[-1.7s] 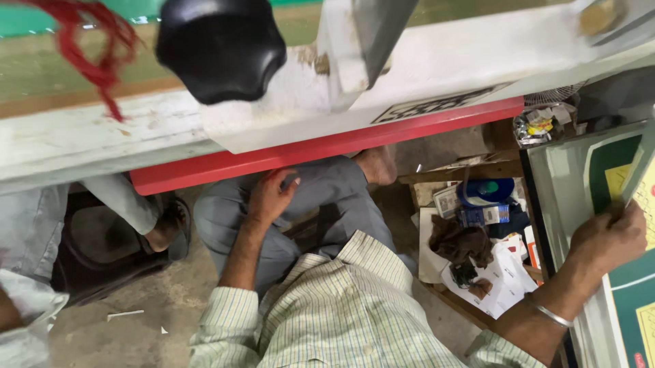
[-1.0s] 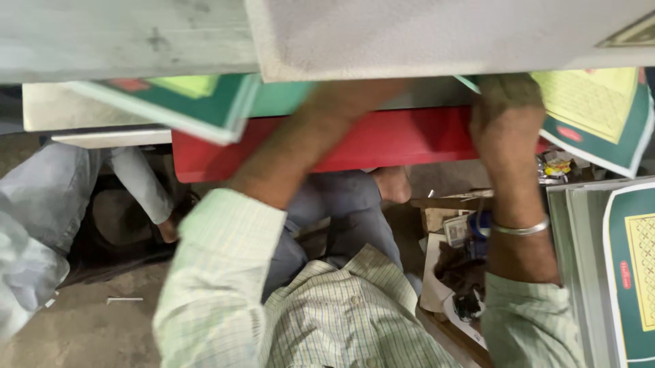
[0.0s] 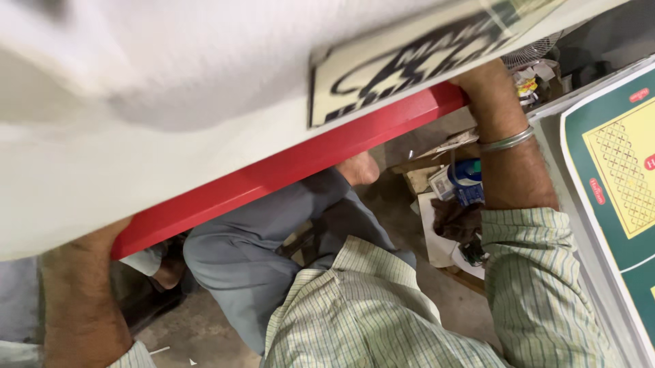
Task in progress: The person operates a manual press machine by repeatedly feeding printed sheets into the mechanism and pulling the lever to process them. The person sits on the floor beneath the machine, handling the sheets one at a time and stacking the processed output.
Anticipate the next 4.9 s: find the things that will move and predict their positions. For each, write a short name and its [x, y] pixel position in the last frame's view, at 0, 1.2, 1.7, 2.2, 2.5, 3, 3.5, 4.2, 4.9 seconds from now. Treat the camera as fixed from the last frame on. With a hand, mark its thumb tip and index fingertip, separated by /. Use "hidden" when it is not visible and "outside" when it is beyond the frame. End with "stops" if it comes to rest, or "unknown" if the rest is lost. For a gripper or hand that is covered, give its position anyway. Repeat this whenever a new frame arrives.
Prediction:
green and yellow printed sheet: [624, 204] [624, 204] [615, 187] [608, 172] [640, 206] [632, 204] [641, 203] [472, 68] hidden
left hand: [140, 160]/[119, 140] [275, 226]/[269, 217] [285, 187]/[277, 187] [282, 194]/[273, 189] [278, 196]/[270, 188] [278, 197]/[270, 189] [320, 210]/[319, 197] [290, 61]/[292, 44] [91, 73]/[68, 62]
right hand: [426, 35]/[424, 23] [491, 178]/[512, 157] [540, 146]/[557, 133] [613, 202]/[618, 200] [580, 208]/[582, 212] [585, 208]/[591, 204] [601, 170]/[595, 159] [453, 135]/[451, 112] [369, 29]/[369, 9]

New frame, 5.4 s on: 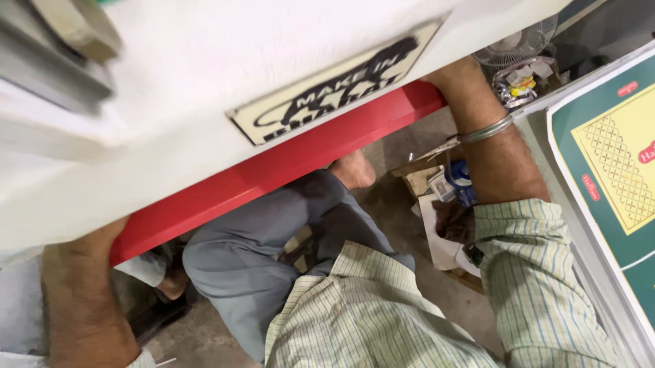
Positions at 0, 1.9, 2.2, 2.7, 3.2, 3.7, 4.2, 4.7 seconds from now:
green and yellow printed sheet: [619, 199] hidden hidden [627, 181] [634, 212] [522, 110] [418, 62] hidden
left hand: [125, 156]/[102, 144] [272, 196]/[263, 194] [276, 211]/[266, 200] [255, 253]/[249, 247] [267, 248]/[262, 241] [356, 176]/[363, 157] [257, 64]/[258, 52] [98, 94]/[77, 76]

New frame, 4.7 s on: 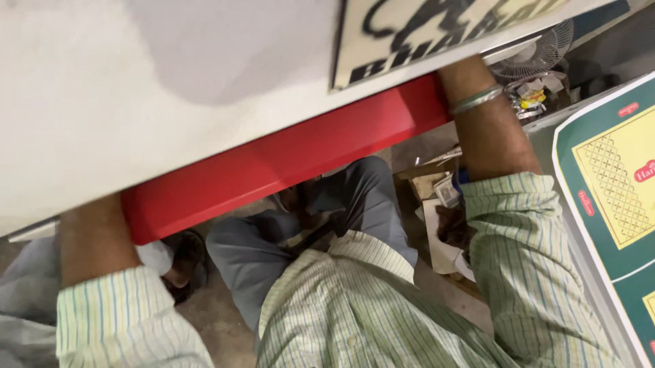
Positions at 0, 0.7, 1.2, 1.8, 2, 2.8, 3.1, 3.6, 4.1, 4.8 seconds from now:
green and yellow printed sheet: [619, 220] [619, 220] [619, 220] [648, 234] [654, 232] outside outside [630, 227] [543, 179] hidden
left hand: [132, 76]/[113, 57] [145, 148]/[115, 127] [202, 225]/[151, 196] [299, 240]/[294, 233] [301, 240]/[297, 234] [301, 242]/[295, 231] [299, 242]/[293, 231] [305, 236]/[300, 227] [391, 175]/[398, 161] [192, 85]/[182, 79]
right hand: [413, 15]/[410, 10] [443, 32]/[445, 25] [454, 119]/[473, 86] [553, 192]/[591, 184] [569, 201]/[587, 195] [600, 195]/[607, 198] outside [600, 190]/[613, 179] [504, 89]/[504, 76] [461, 38]/[458, 32]

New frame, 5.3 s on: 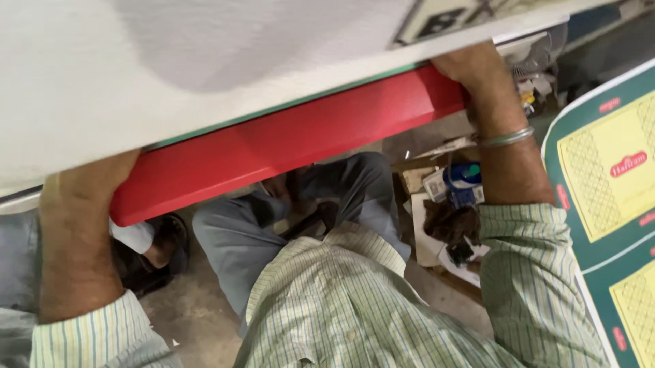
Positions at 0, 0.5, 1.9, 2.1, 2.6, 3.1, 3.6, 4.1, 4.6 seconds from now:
green and yellow printed sheet: [617, 235] [617, 235] hidden hidden hidden hidden [608, 199] [532, 146] hidden
left hand: [148, 110]/[132, 101] [159, 127]/[140, 113] [296, 217]/[290, 215] [295, 217]/[290, 214] [294, 218]/[290, 216] [294, 220]/[290, 217] [298, 219]/[295, 212] [435, 102]/[449, 87] unknown
right hand: [414, 36]/[422, 36] [437, 31]/[440, 22] unknown

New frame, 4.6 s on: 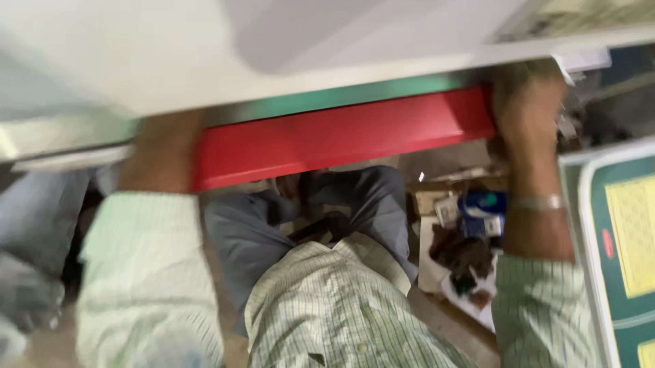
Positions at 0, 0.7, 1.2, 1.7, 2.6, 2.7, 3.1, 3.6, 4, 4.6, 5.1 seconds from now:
green and yellow printed sheet: [627, 276] [627, 276] [627, 276] [627, 276] hidden hidden hidden hidden [586, 231] [573, 195] [493, 88]
right hand: [500, 66]/[495, 58] [461, 65]/[462, 58] [481, 70]/[487, 58] [503, 164]/[515, 152] unknown

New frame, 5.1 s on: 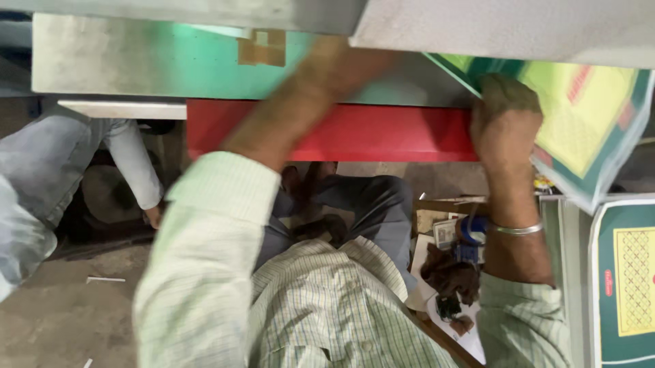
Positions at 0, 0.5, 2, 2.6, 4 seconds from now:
green and yellow printed sheet: [627, 291] [627, 291] [627, 291] outside outside
left hand: [389, 43]/[391, 23] [246, 49]/[231, 26] [296, 241]/[293, 218] [299, 232]/[295, 221] [303, 234]/[298, 220]
right hand: [485, 102]/[484, 83] [488, 56]/[492, 40] [483, 217]/[505, 205] [574, 280]/[590, 275] [592, 286]/[606, 283]

